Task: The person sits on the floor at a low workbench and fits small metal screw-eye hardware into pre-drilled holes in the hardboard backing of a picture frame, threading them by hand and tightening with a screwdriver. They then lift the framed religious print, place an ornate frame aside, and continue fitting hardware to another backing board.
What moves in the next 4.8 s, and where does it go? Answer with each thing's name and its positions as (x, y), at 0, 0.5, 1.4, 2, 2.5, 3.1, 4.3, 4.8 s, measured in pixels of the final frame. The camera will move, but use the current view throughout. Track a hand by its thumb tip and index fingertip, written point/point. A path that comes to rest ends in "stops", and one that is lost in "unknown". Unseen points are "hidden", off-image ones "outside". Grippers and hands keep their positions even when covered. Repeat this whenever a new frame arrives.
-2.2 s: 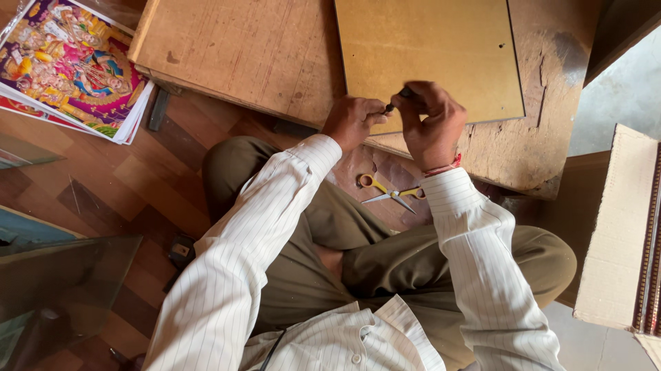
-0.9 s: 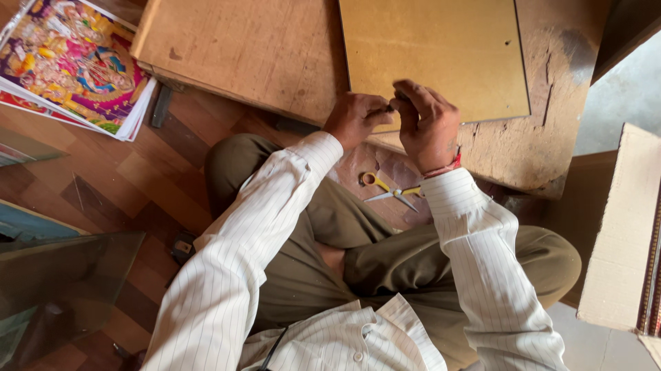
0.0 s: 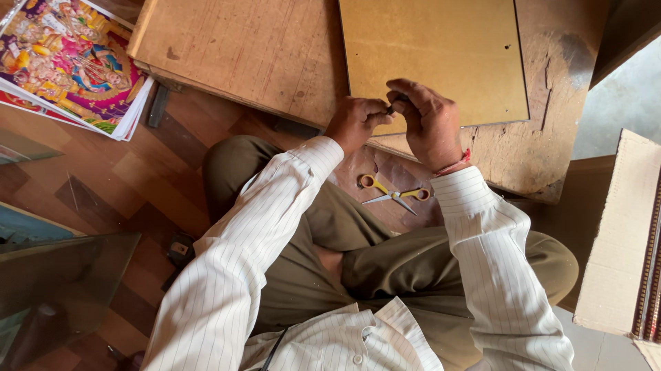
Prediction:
dark-handled screwdriver: (396, 102) (404, 103) (405, 106) (410, 116) (402, 100) (399, 99) (402, 107) (411, 114)
right hand: (400, 101)/(393, 83) (395, 110)/(405, 89) (400, 103)/(406, 96) (407, 102)/(423, 120) (402, 102)/(405, 84) (397, 100)/(402, 86) (400, 99)/(409, 100) (401, 99)/(420, 117)

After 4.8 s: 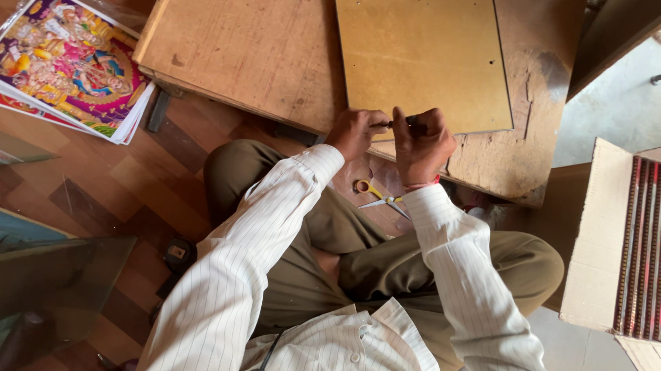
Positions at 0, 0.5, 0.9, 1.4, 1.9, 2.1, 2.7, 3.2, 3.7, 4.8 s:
red and gold picture frame with hardboard backing: (422, 58) (418, 70) (407, 75) (403, 69) (409, 72) stops
dark-handled screwdriver: (405, 122) (431, 164) (438, 152) (471, 142) (361, 175) (354, 162) (393, 205) (388, 205) (387, 189) (379, 191)
left hand: (384, 126)/(388, 117) (346, 35)/(335, 21) (342, 59)/(327, 47) (355, 130)/(352, 136) (324, 83)/(322, 90) (327, 83)/(325, 88) (386, 172)/(388, 170) (384, 169)/(386, 165) (373, 129)/(379, 134) (378, 135)/(378, 135)
right hand: (395, 108)/(414, 125) (445, 147)/(440, 149) (423, 144)/(431, 137) (461, 135)/(462, 134) (339, 177)/(343, 176) (333, 163)/(338, 163) (391, 174)/(387, 177) (393, 173)/(387, 176) (376, 178)/(371, 181) (368, 179)/(364, 183)

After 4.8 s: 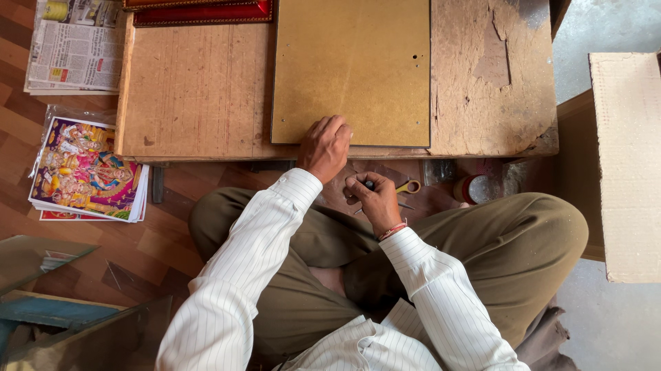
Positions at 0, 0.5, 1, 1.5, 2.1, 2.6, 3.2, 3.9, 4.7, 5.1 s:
dark-handled screwdriver: (366, 189) (373, 196) (371, 196) (391, 154) (390, 113) (338, 109) (344, 109) (363, 111) (363, 117) (355, 124)
left hand: (345, 134)/(345, 134) (339, 146)/(345, 141) (345, 132)/(344, 129) (349, 130)/(344, 128) (353, 121)/(352, 108) (356, 123)/(353, 117) (360, 123)/(357, 117) (364, 122)/(364, 114) (348, 128)/(355, 127) (344, 129)/(356, 126)
right hand: (349, 180)/(349, 185) (378, 170)/(373, 160) (369, 172)/(364, 165) (389, 155)/(390, 126) (384, 114)/(388, 80) (340, 112)/(324, 85) (346, 111)/(334, 88) (356, 108)/(360, 96) (348, 110)/(366, 100) (354, 125)/(353, 106)

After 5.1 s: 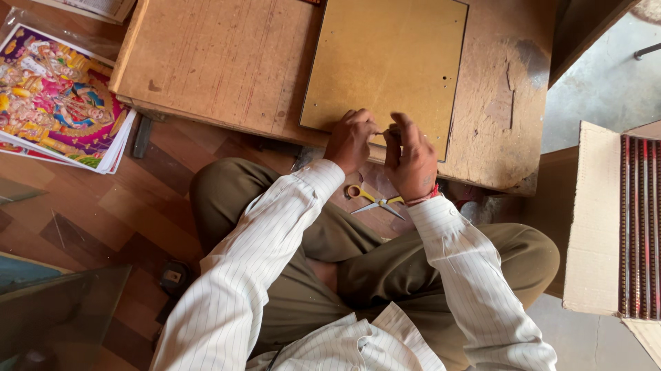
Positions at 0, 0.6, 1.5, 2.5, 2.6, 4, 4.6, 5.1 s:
red and gold picture frame with hardboard backing: (387, 70) (389, 73) (391, 83) stops
dark-handled screwdriver: (393, 131) (403, 142) (436, 161) (430, 157) (422, 156) (431, 155) (427, 153) (437, 156)
left hand: (365, 132)/(377, 133) (342, 122)/(313, 80) (399, 154)/(402, 156) (394, 153)/(403, 153) (394, 152)/(402, 153) (406, 155)/(405, 158) (401, 156)/(404, 156) (398, 155)/(403, 154)
right hand: (389, 131)/(397, 113) (394, 141)/(405, 146) (438, 159)/(435, 167) (431, 161)/(431, 159) (426, 166)/(426, 161) (435, 166)/(435, 160) (430, 159)/(429, 157) (434, 155)/(434, 156)

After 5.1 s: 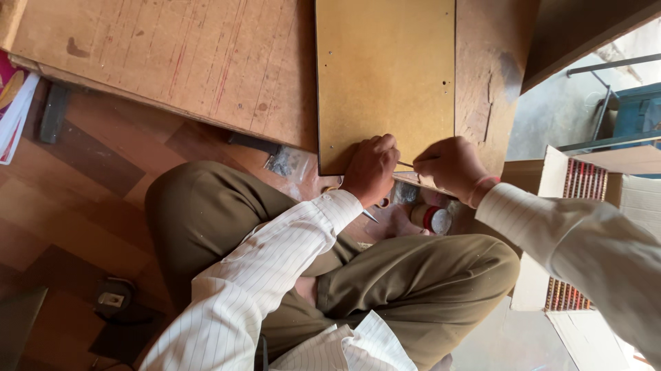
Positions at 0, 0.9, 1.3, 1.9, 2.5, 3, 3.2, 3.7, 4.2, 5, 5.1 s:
left hand: (386, 165)/(391, 165) (400, 171)/(397, 170) (391, 166)/(393, 166) (394, 167)/(394, 168) (400, 170)/(398, 171) (390, 164)/(395, 162) stops

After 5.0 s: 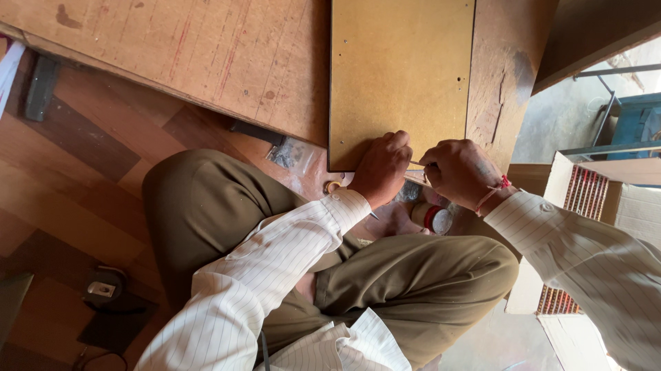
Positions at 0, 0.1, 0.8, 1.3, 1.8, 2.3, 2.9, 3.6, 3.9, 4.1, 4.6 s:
red and gold picture frame with hardboard backing: (400, 75) (400, 75) (399, 76) (399, 75) (400, 75) (401, 75) (395, 72) (511, 79) (563, 51) (619, 100) (510, 145)
dark-handled screwdriver: (429, 166) (429, 166) (426, 166) (431, 167) (427, 167) (431, 166) (336, 200) (372, 219) (372, 219) (372, 219) hidden
left hand: (400, 161)/(403, 164) (400, 161)/(403, 164) (399, 161)/(402, 163) (399, 164)/(403, 163) (401, 163)/(401, 164) (397, 164)/(401, 164) (336, 84)/(313, 54) (484, 37)/(483, 46) (481, 67)/(474, 64) (438, 60)/(432, 49) (465, 109)/(462, 105)
right hand: (429, 167)/(423, 164) (429, 169)/(424, 165) (428, 171)/(423, 167) (428, 160)/(425, 162) (426, 168)/(423, 164) (423, 160)/(424, 163) (334, 210)/(326, 200) (473, 106)/(469, 112) (580, 62)/(574, 64) outside/(649, 119) (533, 205)/(518, 189)

